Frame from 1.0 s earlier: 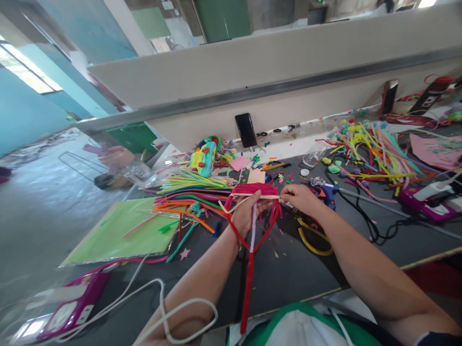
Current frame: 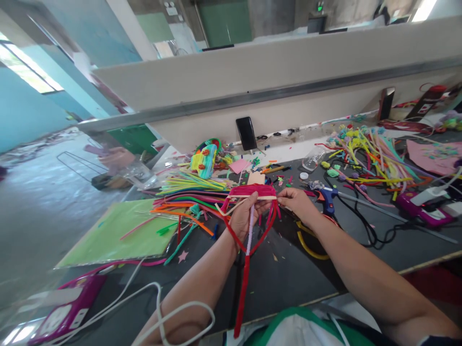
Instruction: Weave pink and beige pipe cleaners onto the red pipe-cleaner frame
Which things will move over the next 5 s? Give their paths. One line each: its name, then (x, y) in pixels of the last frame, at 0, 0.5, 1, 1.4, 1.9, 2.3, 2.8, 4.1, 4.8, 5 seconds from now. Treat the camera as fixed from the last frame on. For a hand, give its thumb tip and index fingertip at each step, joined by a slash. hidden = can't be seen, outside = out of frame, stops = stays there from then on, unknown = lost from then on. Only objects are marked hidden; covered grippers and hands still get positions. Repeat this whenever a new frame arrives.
left hand: (257, 193)/(264, 193) (258, 192)/(264, 190) (260, 194)/(264, 192) (260, 194)/(265, 193) (257, 193)/(267, 195) (263, 195)/(267, 204) (261, 195)/(265, 202) (259, 204)/(266, 198) stops
right hand: (278, 200)/(278, 201) (276, 197)/(274, 196) (277, 198)/(275, 184) (277, 199)/(278, 180) (279, 197)/(282, 185) (277, 198)/(282, 186) (279, 191)/(278, 184) (279, 193)/(280, 194) (278, 194)/(282, 199) (279, 194)/(282, 200)

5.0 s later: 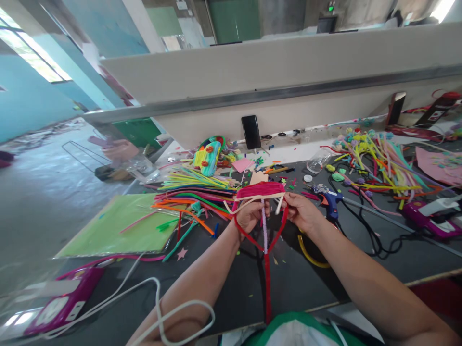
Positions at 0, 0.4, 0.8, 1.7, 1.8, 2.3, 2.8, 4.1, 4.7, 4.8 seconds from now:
red pipe-cleaner frame with pink weave: (261, 200) (264, 197) (266, 196) (267, 205) (269, 204) (271, 203) (273, 207) (263, 215) stops
beige pipe cleaner: (261, 196) (264, 193) (266, 192) (272, 202) (272, 201) (276, 196) (279, 197) (273, 209) (278, 207) (279, 207)
left hand: (264, 204)/(267, 199) (261, 202)/(265, 199) (238, 184)/(242, 183) (277, 194)/(281, 190) (275, 191)/(278, 187) (274, 200)/(269, 203) (277, 203)/(273, 206) (273, 201)/(276, 198) stops
right hand: (283, 197)/(286, 203) (285, 195)/(287, 199) (287, 193)/(288, 197) (281, 201)/(282, 200) (281, 201)/(282, 200) (282, 200)/(281, 198) (280, 201)/(283, 200) (271, 206)/(273, 205) (281, 204)/(276, 204) (283, 205)/(276, 205)

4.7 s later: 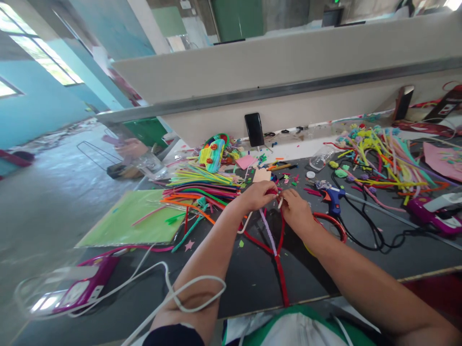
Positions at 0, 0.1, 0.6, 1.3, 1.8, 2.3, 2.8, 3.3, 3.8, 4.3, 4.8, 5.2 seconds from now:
red pipe-cleaner frame with pink weave: (267, 210) (267, 210) (268, 211) (267, 212) (269, 212) (270, 212) (271, 212) (271, 213) (266, 211) (267, 211) (281, 183) (289, 173)
beige pipe cleaner: (280, 202) (281, 202) (282, 202) (282, 203) (282, 203) (283, 196) (282, 196) (283, 204) (280, 197) (278, 197) (280, 178) (288, 167)
right hand: (283, 199)/(278, 199) (285, 200)/(279, 200) (287, 200)/(282, 201) (284, 198)/(280, 200) (287, 201)/(280, 204) (285, 195)/(285, 198) (283, 195)/(287, 196) (282, 202)/(281, 200) (283, 198)/(283, 200) (279, 199)/(280, 202) (301, 181)/(300, 184) (311, 175)/(309, 177)

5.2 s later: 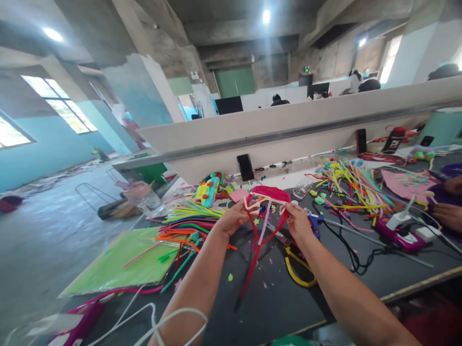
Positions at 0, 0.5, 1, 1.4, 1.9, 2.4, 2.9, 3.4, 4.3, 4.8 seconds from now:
red pipe-cleaner frame with pink weave: (269, 204) (261, 201) (247, 188) (249, 185) (256, 188) (268, 200) (267, 201) (265, 203) stops
beige pipe cleaner: (268, 199) (259, 196) (245, 186) (248, 182) (254, 186) (266, 195) (264, 197) (262, 198) (260, 201) (260, 202)
left hand: (249, 218)/(255, 197) (248, 199)/(250, 194) (229, 185)/(233, 189) (232, 184)/(234, 191) (238, 185)/(242, 191) (252, 195)/(250, 189) (257, 205)/(259, 198) (250, 195)/(249, 198) (249, 194)/(245, 197) (249, 195)/(245, 198)
right hand: (286, 204)/(286, 206) (278, 201)/(280, 203) (260, 180)/(260, 186) (265, 175)/(262, 180) (275, 169)/(265, 174) (267, 195)/(265, 196) (265, 195)/(264, 196) (265, 200)/(262, 201) (264, 203)/(261, 202) (264, 204)/(261, 204)

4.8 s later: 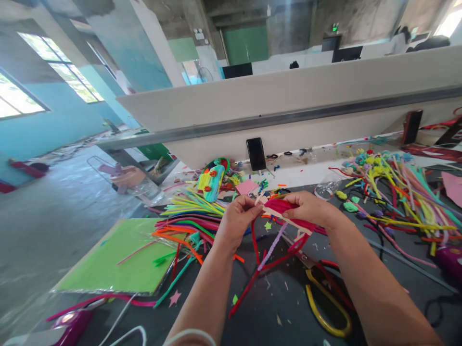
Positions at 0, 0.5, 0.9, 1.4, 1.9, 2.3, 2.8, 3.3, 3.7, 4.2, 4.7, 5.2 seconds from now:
red pipe-cleaner frame with pink weave: (284, 222) (289, 232) (290, 238) (291, 238) (295, 231) (296, 229) (295, 229) (294, 232) (290, 239) (293, 238) (298, 235) (297, 232)
beige pipe cleaner: (279, 215) (282, 224) (282, 228) (283, 226) (286, 220) (291, 220) (291, 221) (291, 225) (290, 232) (292, 231) (295, 228) (294, 226)
left hand: (265, 206)/(258, 208) (274, 213)/(266, 214) (277, 217)/(269, 218) (272, 209)/(268, 214) (273, 212)/(273, 209) (274, 216)/(282, 208) (273, 217)/(281, 207) (271, 211)/(277, 210) (272, 216)/(273, 216) (275, 218)/(272, 225) (275, 223)/(279, 221) (274, 215)/(279, 211)
right hand: (284, 216)/(279, 214) (280, 219)/(278, 216) (277, 220)/(277, 218) (279, 216)/(276, 217) (282, 211)/(280, 211) (282, 207)/(282, 208) (281, 207)/(281, 207) (280, 209)/(278, 210) (278, 213)/(276, 215) (279, 214)/(277, 215) (283, 214)/(280, 215) (282, 211)/(279, 211)

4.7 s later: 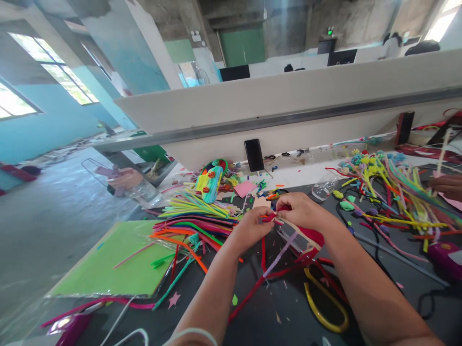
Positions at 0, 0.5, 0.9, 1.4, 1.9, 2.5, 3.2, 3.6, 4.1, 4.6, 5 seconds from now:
red pipe-cleaner frame with pink weave: (296, 234) (295, 230) (291, 233) (293, 236) (290, 239) (295, 228) (294, 232) (300, 235) (283, 215) (262, 194) (259, 191)
beige pipe cleaner: (293, 227) (292, 224) (288, 227) (290, 230) (289, 233) (293, 222) (292, 227) (297, 228) (282, 211) (261, 189) (257, 186)
left hand: (274, 222)/(277, 220) (272, 214)/(277, 210) (270, 214)/(272, 219) (272, 215)/(267, 225) (271, 216)/(270, 222) (272, 214)/(279, 209) (271, 214)/(275, 217) (280, 219)/(277, 230) (265, 205)/(269, 214) (233, 192)/(236, 204) (232, 192)/(235, 203)
right hand: (281, 213)/(278, 214) (281, 210)/(278, 210) (277, 213)/(275, 213) (278, 214)/(275, 216) (276, 216)/(273, 218) (281, 207)/(279, 206) (278, 209)/(276, 211) (282, 214)/(280, 216) (285, 189)/(281, 182) (289, 178)/(281, 183) (288, 180)/(283, 179)

